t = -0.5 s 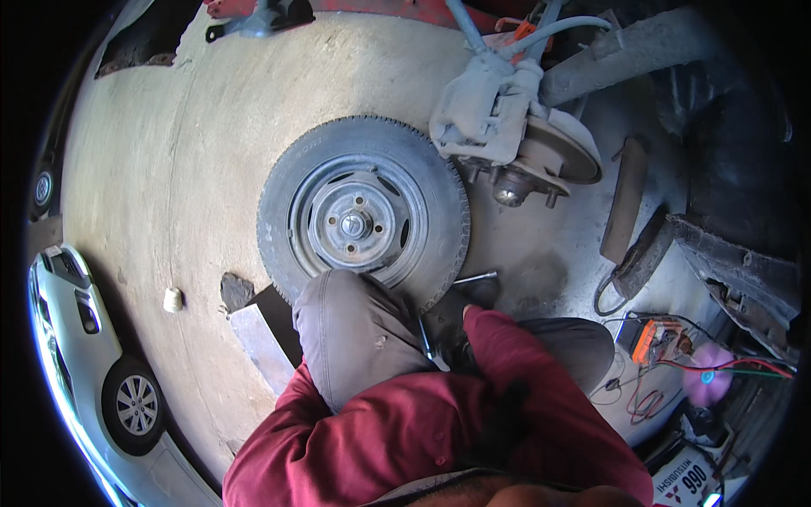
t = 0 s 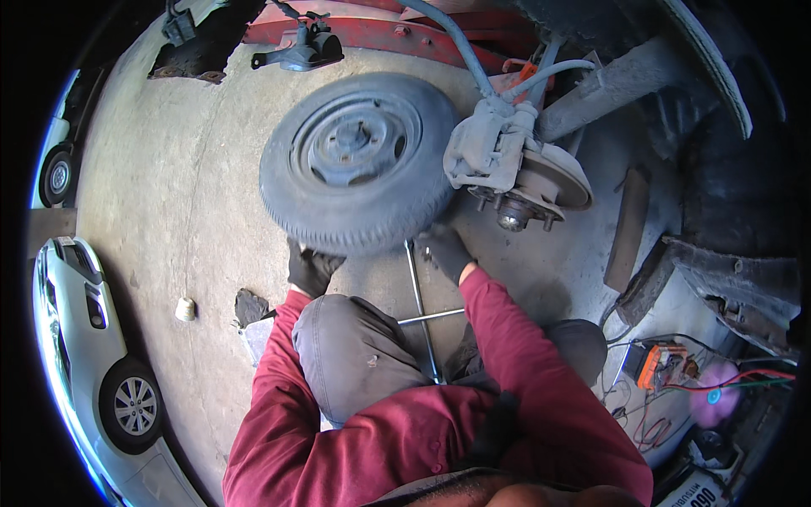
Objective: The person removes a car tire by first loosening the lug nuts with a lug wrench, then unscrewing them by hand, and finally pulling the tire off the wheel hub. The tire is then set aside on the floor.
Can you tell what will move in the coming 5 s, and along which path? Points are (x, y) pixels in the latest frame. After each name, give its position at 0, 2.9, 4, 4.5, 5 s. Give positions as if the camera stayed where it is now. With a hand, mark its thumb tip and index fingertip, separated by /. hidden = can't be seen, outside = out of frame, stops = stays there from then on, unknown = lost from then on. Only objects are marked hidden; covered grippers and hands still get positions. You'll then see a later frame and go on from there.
car tire on steel rim: (356, 155) (320, 144) stops
handful of lug nuts: (426, 252) (525, 234) (525, 225) (523, 232) (534, 232)
right hand: (417, 238)/(414, 232) (535, 234)/(529, 218) (531, 215)/(524, 218) (541, 218)/(525, 221) (542, 232)/(536, 215)

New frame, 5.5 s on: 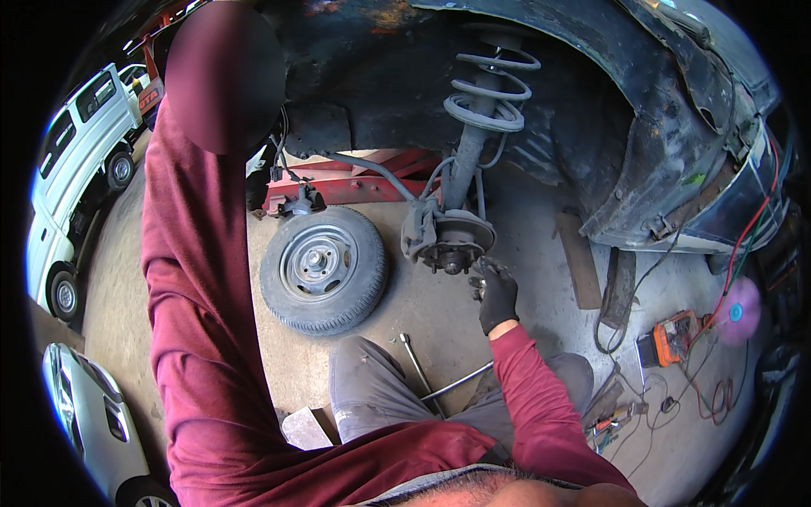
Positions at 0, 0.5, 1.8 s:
right hand: (486, 262)/(484, 259) (481, 264)/(479, 261) (475, 256)/(462, 265)

